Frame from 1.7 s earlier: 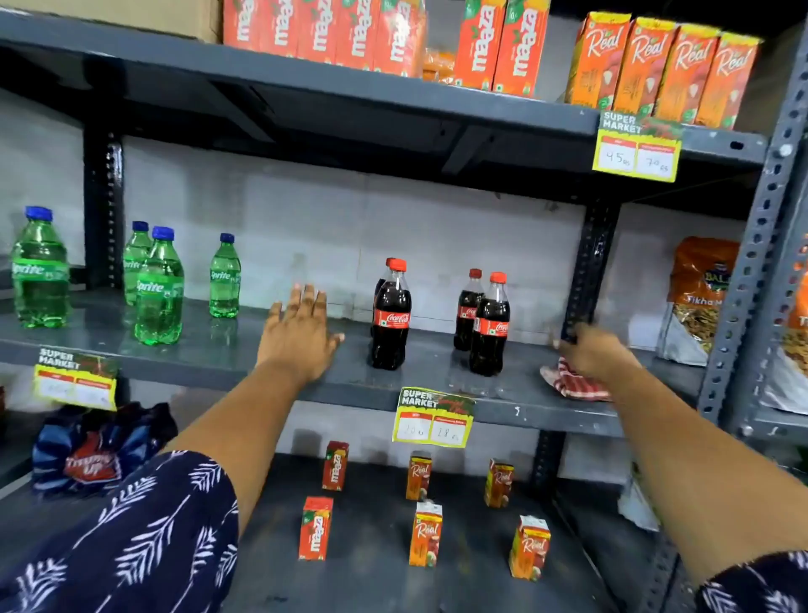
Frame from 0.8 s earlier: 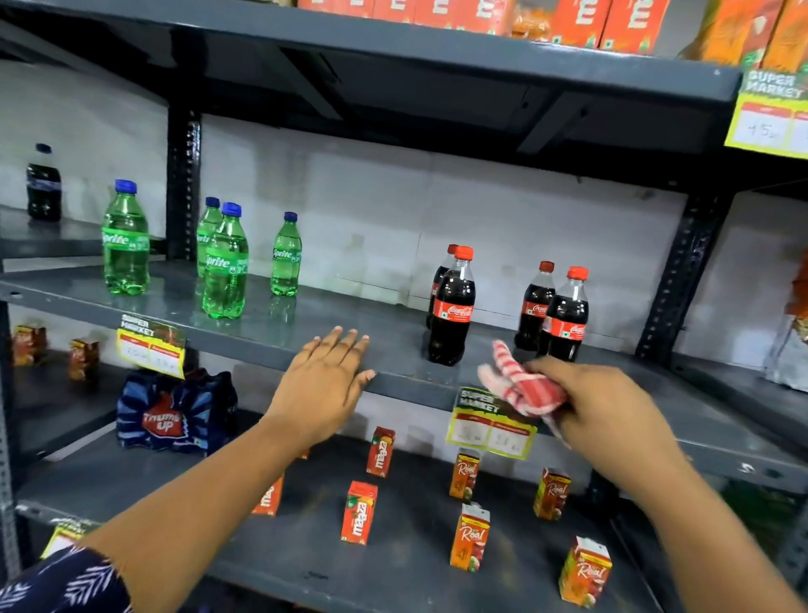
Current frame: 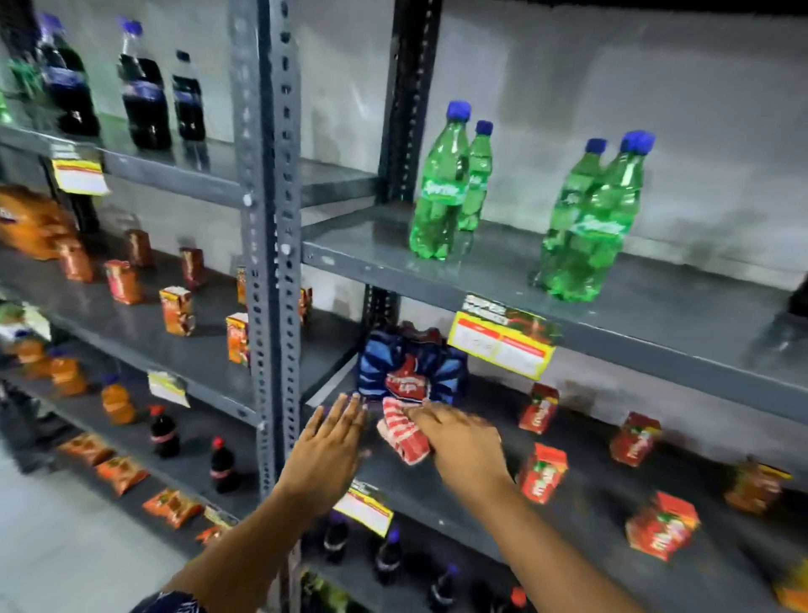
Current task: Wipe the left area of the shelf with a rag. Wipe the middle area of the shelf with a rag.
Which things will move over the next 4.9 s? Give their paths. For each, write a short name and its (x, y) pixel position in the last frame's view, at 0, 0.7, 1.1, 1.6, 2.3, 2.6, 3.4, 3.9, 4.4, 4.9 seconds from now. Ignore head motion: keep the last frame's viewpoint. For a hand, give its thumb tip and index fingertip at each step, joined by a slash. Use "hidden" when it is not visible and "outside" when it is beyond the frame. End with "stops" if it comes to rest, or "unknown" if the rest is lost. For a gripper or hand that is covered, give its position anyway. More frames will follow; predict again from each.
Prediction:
red and white checkered rag: (403, 431) (424, 448) (437, 531) (471, 521) (563, 521) (591, 583) (733, 595) outside outside outside
left hand: (365, 446)/(355, 417) (383, 460)/(376, 433) (397, 469)/(393, 444) (418, 494)/(410, 463) (485, 518)/(476, 474) (513, 543)/(494, 497) outside/(649, 560) outside/(645, 562) outside outside/(748, 593)
right hand: (438, 441)/(407, 406) (399, 463)/(418, 432) (431, 583)/(428, 533) (469, 568)/(451, 520) (592, 548)/(565, 505) outside/(581, 563) outside/(712, 563) outside outside outside

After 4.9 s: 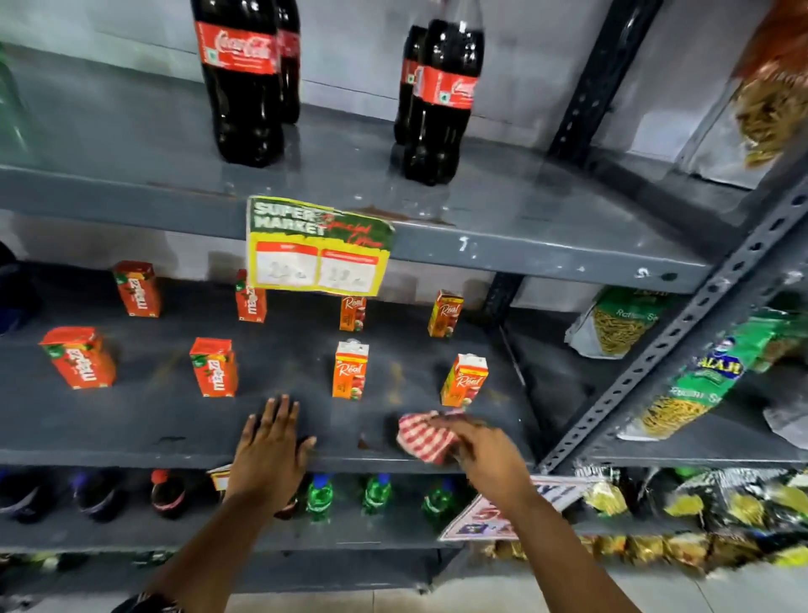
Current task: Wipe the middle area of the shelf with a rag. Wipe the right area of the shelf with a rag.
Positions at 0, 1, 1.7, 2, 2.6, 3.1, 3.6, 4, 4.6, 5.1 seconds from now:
red and white checkered rag: (429, 435) (492, 343) (476, 338) (487, 346) (502, 425) (452, 487) (390, 346) (384, 356) (378, 368) (398, 404)
left hand: (310, 436)/(292, 398) (313, 434)/(283, 402) (315, 425)/(293, 408) (316, 431)/(291, 401) (304, 438)/(288, 402) (278, 430)/(268, 391) (294, 411)/(291, 391) (295, 409)/(290, 378) (296, 413)/(291, 381) (285, 430)/(275, 412)
right hand: (459, 449)/(429, 420) (521, 295)/(524, 309) (460, 332)/(461, 332) (476, 369)/(474, 341) (511, 469)/(489, 420) (452, 497)/(441, 485) (390, 331)/(396, 329) unknown

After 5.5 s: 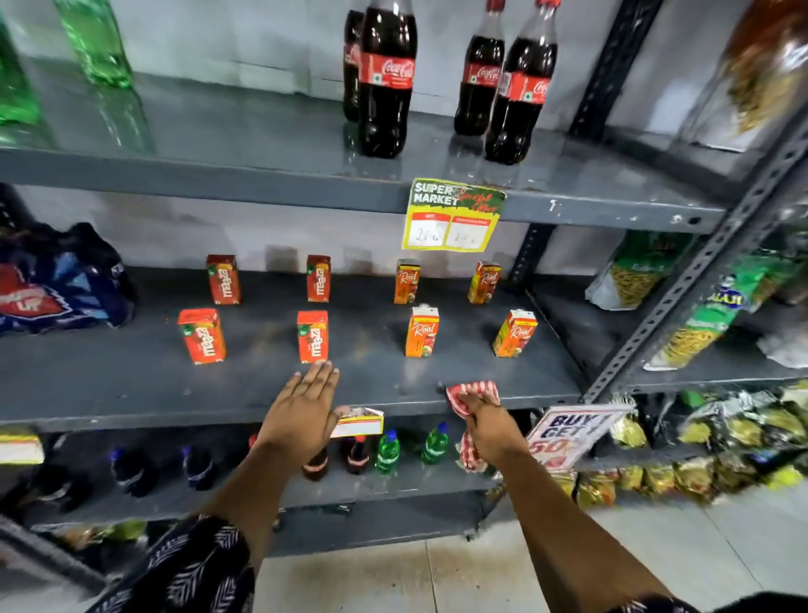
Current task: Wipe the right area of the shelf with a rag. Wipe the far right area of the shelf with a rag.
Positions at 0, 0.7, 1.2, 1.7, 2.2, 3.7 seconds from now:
red and white checkered rag: (471, 404) (364, 326) (347, 310) (356, 326) (363, 398) (254, 309)
left hand: (343, 406)/(333, 367) (287, 374)/(271, 343) (284, 377)/(272, 341) (283, 375)/(272, 343) (271, 388)/(261, 354) (140, 375)/(140, 341)
right hand: (473, 417)/(460, 395) (368, 310)/(358, 295) (347, 298)/(350, 295) (349, 338)/(350, 310) (366, 428)/(359, 395) (250, 290)/(257, 278)

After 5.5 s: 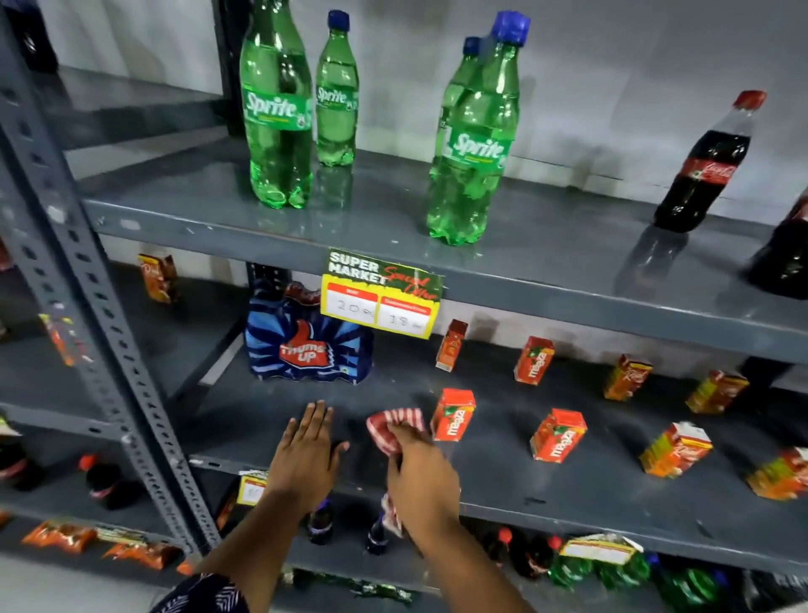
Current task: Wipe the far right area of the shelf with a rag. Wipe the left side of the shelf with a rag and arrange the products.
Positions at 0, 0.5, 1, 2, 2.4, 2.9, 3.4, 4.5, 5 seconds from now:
red and white checkered rag: (395, 431) (399, 399) (402, 376) (387, 472) (364, 410) (314, 537) (372, 445) (450, 482) (440, 470)
left hand: (345, 439)/(325, 403) (308, 420)/(302, 383) (308, 419)/(305, 385) (296, 432)/(288, 395) (290, 427)/(283, 394) (311, 429)/(310, 403) (343, 456)/(339, 416) (429, 472)/(406, 428) (428, 470)/(397, 430)

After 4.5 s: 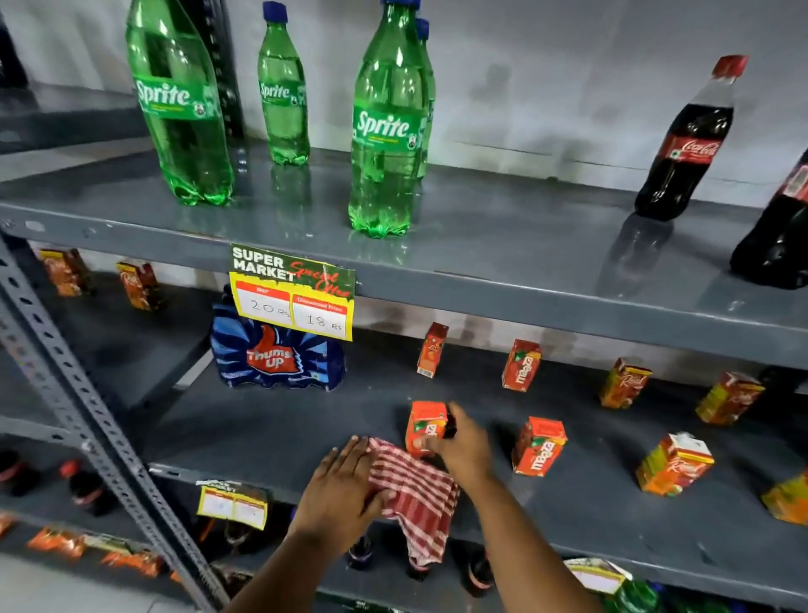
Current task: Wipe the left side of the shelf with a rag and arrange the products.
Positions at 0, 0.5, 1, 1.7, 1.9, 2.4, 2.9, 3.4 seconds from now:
red and white checkered rag: (414, 495) (406, 482) (406, 482) (403, 485) (382, 466) (392, 527) outside outside
left hand: (390, 484)/(372, 437) (391, 482)/(364, 439) (389, 486)/(360, 435) (388, 484)/(361, 439) (378, 479)/(360, 438) (362, 524)/(348, 477) (747, 424)/(767, 288) outside
right hand: (416, 444)/(431, 412) (458, 366)/(461, 344) (422, 358)/(432, 354) (489, 389)/(488, 375) (380, 483)/(386, 458) (432, 544)/(403, 499) outside outside

